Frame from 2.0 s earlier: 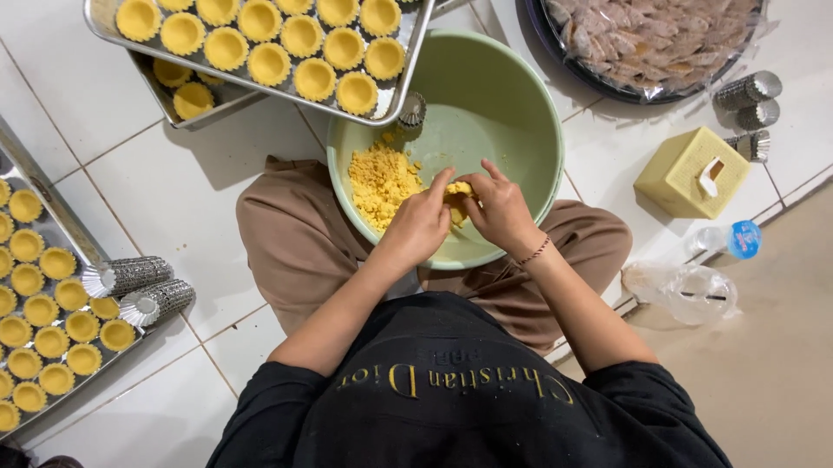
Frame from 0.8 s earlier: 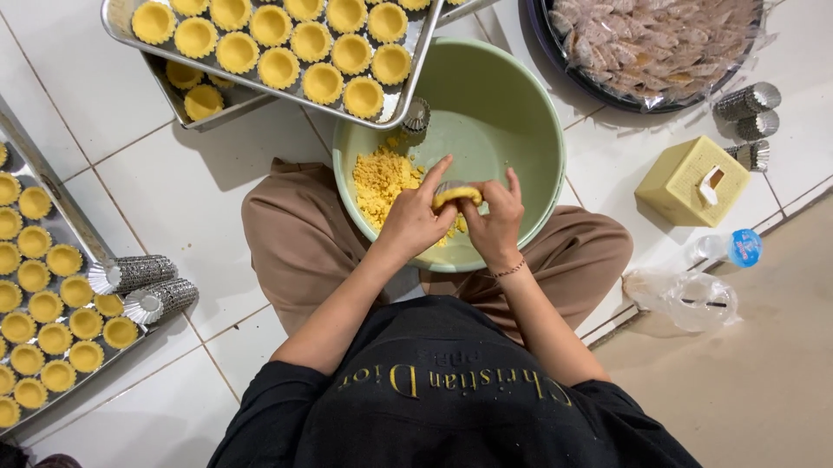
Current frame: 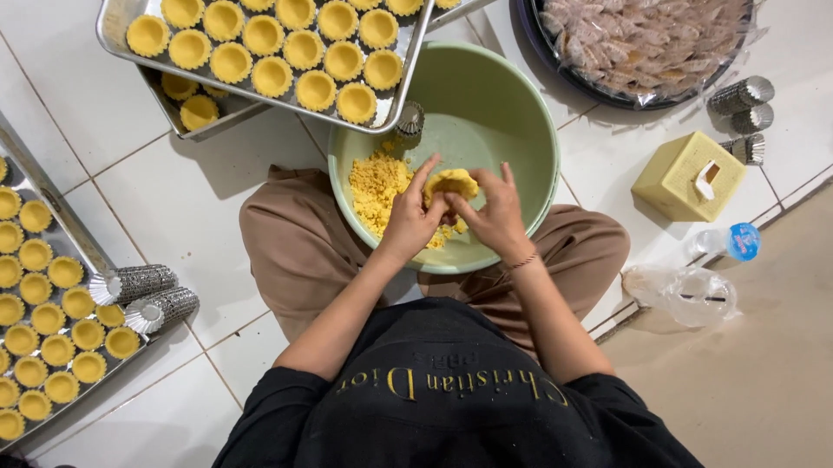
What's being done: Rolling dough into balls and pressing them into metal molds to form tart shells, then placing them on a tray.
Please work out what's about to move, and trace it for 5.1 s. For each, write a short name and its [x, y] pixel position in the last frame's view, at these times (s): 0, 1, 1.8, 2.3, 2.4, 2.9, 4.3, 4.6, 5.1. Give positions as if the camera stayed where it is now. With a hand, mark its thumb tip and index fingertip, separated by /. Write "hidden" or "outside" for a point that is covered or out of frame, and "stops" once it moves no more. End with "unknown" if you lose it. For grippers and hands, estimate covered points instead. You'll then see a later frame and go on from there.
fluted tart mold lined with dough: [450, 187] [460, 189] [452, 200] [458, 196] [458, 193] [439, 194] hidden [434, 199] [436, 186]
left hand: [442, 195]/[441, 153] [440, 202]/[453, 159] [440, 212]/[449, 158] [452, 200]/[450, 179] [450, 200]/[450, 180] [438, 200]/[436, 176] [435, 213]/[443, 194] [439, 211]/[446, 188] [449, 200]/[448, 173]
right hand: [451, 196]/[460, 178] [461, 201]/[464, 175] [465, 201]/[460, 185] [460, 193]/[467, 176] [459, 195]/[468, 176] [471, 196]/[470, 166] [433, 220]/[431, 193] [442, 208]/[447, 168] [429, 200]/[431, 162]

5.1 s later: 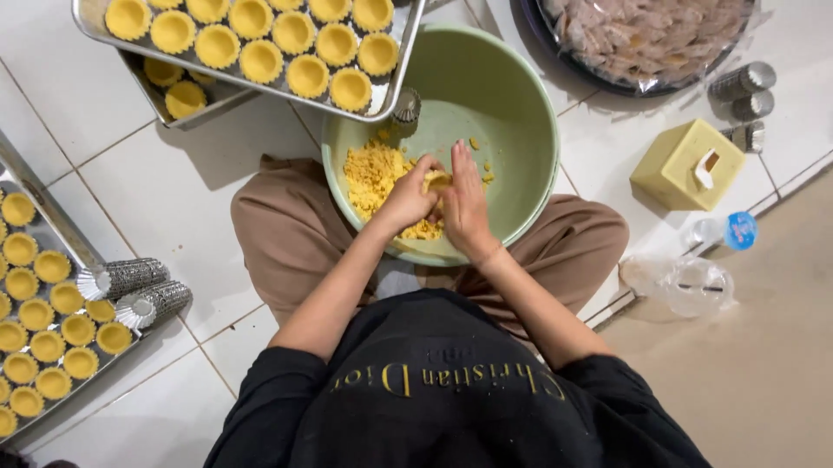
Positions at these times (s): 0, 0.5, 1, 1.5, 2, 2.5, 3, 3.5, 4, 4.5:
fluted tart mold lined with dough: [437, 182] [446, 192] [446, 194] [443, 199] [447, 210] [449, 211] [446, 205] [449, 211] [444, 203] [440, 211]
left hand: [451, 196]/[450, 169] [447, 199]/[455, 169] [446, 202]/[444, 153] [444, 204]/[446, 151] [445, 219]/[451, 163] [445, 216]/[448, 163] [446, 214]/[444, 164] [442, 218]/[446, 161] [440, 210]/[450, 175] [450, 205]/[444, 190]
right hand: [430, 196]/[433, 157] [437, 201]/[458, 162] [445, 194]/[443, 170] [444, 195]/[453, 187] [442, 207]/[450, 194] [443, 205]/[452, 193] [444, 199]/[453, 191] [445, 200]/[454, 192] [453, 196]/[447, 166] [441, 209]/[454, 166]

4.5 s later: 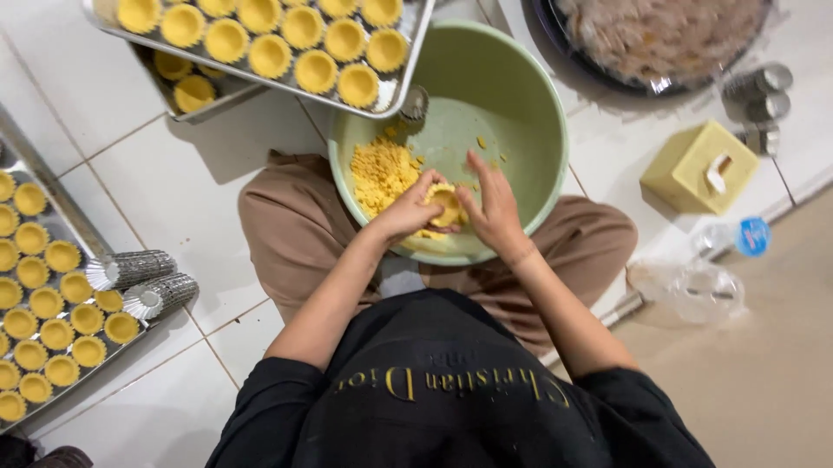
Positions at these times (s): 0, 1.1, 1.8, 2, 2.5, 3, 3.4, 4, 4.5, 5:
fluted tart mold lined with dough: [444, 205] [440, 195] [447, 192] [437, 189] [434, 189] [432, 190] [441, 186] [446, 190] [448, 195] [450, 188]
left hand: [454, 200]/[448, 183] [444, 196]/[448, 171] [435, 190]/[442, 175] [446, 187]/[452, 173] [443, 196]/[454, 170] [443, 193]/[447, 167] [449, 203]/[456, 181] [451, 196]/[449, 164] [445, 200]/[454, 144] [445, 202]/[461, 144]
right hand: [445, 203]/[458, 159] [461, 198]/[463, 150] [418, 222]/[421, 174] [442, 231]/[441, 172] [436, 230]/[428, 180] [415, 226]/[428, 172] [442, 205]/[448, 156] [450, 188]/[454, 161] [449, 191]/[455, 183] [450, 190]/[454, 172]

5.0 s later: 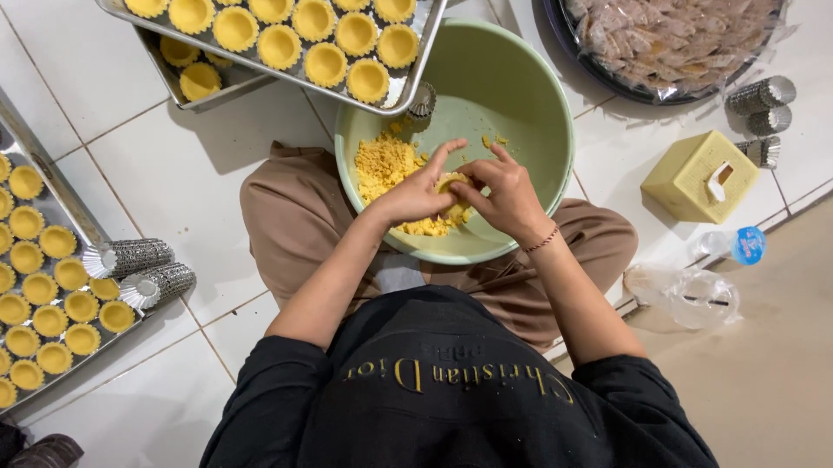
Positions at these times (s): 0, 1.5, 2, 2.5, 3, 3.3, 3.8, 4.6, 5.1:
fluted tart mold lined with dough: [453, 189] [461, 164] [473, 154] [485, 172] [481, 179] [477, 181] [485, 172] [481, 176] [486, 167]
left hand: [447, 202]/[465, 145] [422, 130]/[469, 121] [443, 132]/[481, 126] [483, 186]/[479, 105] [477, 190]/[475, 107] [469, 157]/[481, 114] [440, 134]/[496, 117] [459, 133]/[498, 116] [480, 175]/[486, 107]
right hand: [452, 191]/[457, 173] [449, 190]/[461, 116] [495, 154]/[474, 105] [480, 169]/[488, 151] [475, 175]/[485, 157] [474, 177]/[489, 154] [547, 142]/[540, 94] [532, 159]/[513, 120] [485, 170]/[493, 146]

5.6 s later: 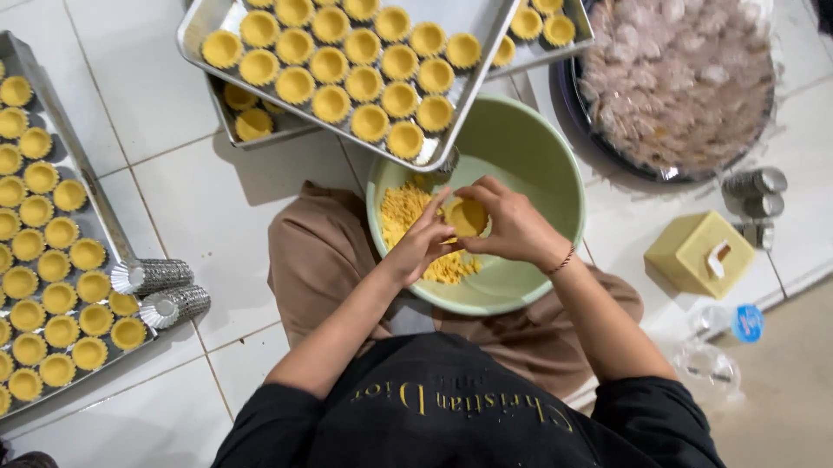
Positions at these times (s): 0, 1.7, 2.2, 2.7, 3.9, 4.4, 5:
short stack of fluted metal molds: [444, 162] hidden hidden hidden [462, 143] [467, 148] [467, 148]
green plastic basin: [475, 205] [494, 233] [498, 255] [478, 171] [455, 163] [462, 168] [463, 175]
left hand: [449, 227]/[447, 189] [433, 222]/[426, 194] [422, 227]/[418, 203] [385, 171]/[375, 152] [365, 182]/[356, 154] [366, 186]/[356, 160] [368, 190]/[357, 170]

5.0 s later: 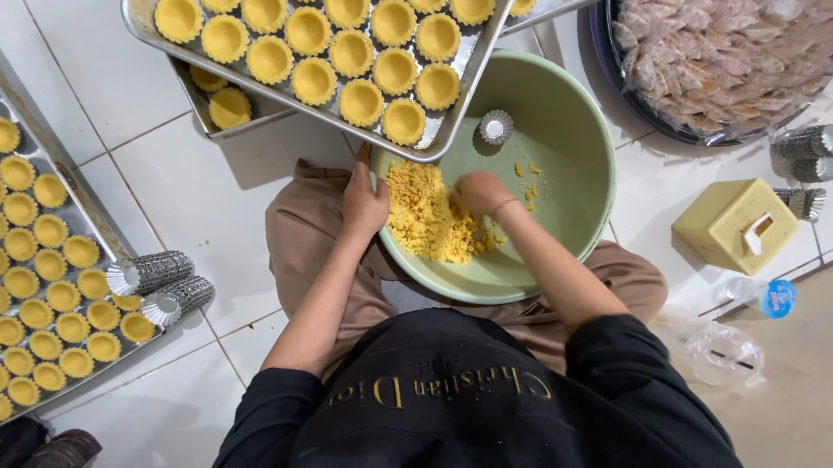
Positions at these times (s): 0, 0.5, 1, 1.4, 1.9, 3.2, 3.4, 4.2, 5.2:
short stack of fluted metal molds: [495, 130] [483, 124] [468, 129] [451, 134] stops
right hand: [452, 188]/[465, 195] [464, 142]/[491, 107] [474, 144]/[459, 125] [469, 160]/[467, 133] [482, 168]/[490, 145] [450, 126]/[463, 121] [454, 163]/[447, 153] [475, 238]/[459, 212] [459, 178]/[441, 155]

